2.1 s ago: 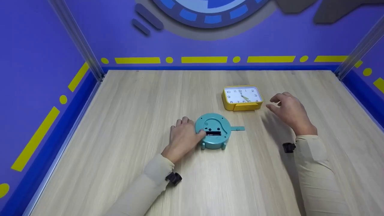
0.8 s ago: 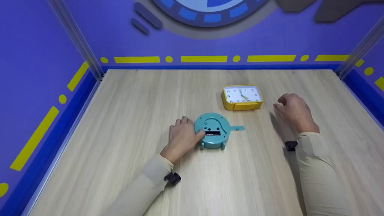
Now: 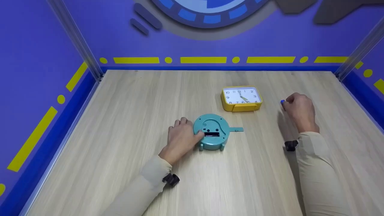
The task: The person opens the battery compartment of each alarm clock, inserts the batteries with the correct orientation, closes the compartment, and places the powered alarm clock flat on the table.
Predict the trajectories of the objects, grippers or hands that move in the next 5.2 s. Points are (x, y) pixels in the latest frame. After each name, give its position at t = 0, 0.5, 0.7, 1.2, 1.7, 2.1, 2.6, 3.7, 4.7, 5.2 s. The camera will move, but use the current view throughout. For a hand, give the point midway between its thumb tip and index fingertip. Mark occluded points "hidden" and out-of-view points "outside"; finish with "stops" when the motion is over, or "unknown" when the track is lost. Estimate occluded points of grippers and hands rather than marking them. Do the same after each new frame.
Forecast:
dark battery with blue end: (283, 103) (283, 103) (283, 102) (283, 102) (283, 103) (283, 104) (281, 107) (279, 109) (277, 106) (273, 104)
right hand: (287, 104) (289, 105) (288, 106) (287, 105) (287, 107) (288, 109) (288, 113) (284, 114) (281, 111) (278, 109)

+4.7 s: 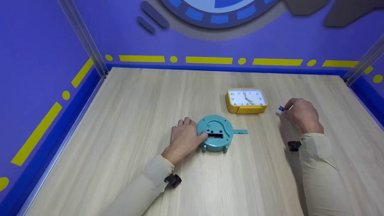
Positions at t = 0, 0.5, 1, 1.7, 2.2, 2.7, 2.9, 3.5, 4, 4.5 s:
dark battery with blue end: (283, 109) (279, 107) (276, 107) (271, 106) (264, 107) (258, 108) (256, 108) (249, 111) (243, 114) (237, 119)
right hand: (287, 115) (283, 113) (280, 112) (274, 111) (267, 112) (261, 112) (259, 113) (253, 115) (247, 118) (240, 122)

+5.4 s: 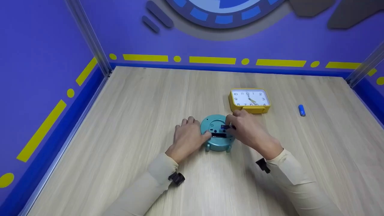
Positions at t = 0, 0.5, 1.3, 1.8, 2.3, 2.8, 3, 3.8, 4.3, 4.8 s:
dark battery with blue end: (227, 127) (220, 132) (219, 134) stops
right hand: (230, 129) (225, 134) (225, 135) (225, 135) (224, 136) (222, 137) stops

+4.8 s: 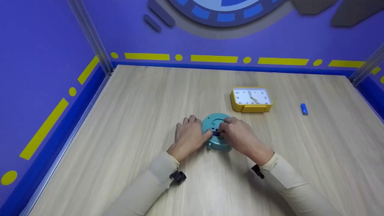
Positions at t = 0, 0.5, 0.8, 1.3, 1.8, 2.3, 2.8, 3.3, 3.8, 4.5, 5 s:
right hand: (222, 135) (230, 124) (235, 125) (236, 130) stops

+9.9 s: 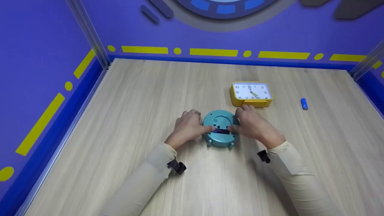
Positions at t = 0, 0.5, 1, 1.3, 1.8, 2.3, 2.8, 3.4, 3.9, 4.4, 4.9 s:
left hand: (209, 131) (211, 129) (212, 128) (212, 129) (211, 124) (211, 126) (209, 127) (211, 123) stops
right hand: (235, 126) (235, 126) (234, 125) (235, 125) (234, 126) (235, 130) (227, 127) (222, 136) (224, 136) (225, 138) (226, 139)

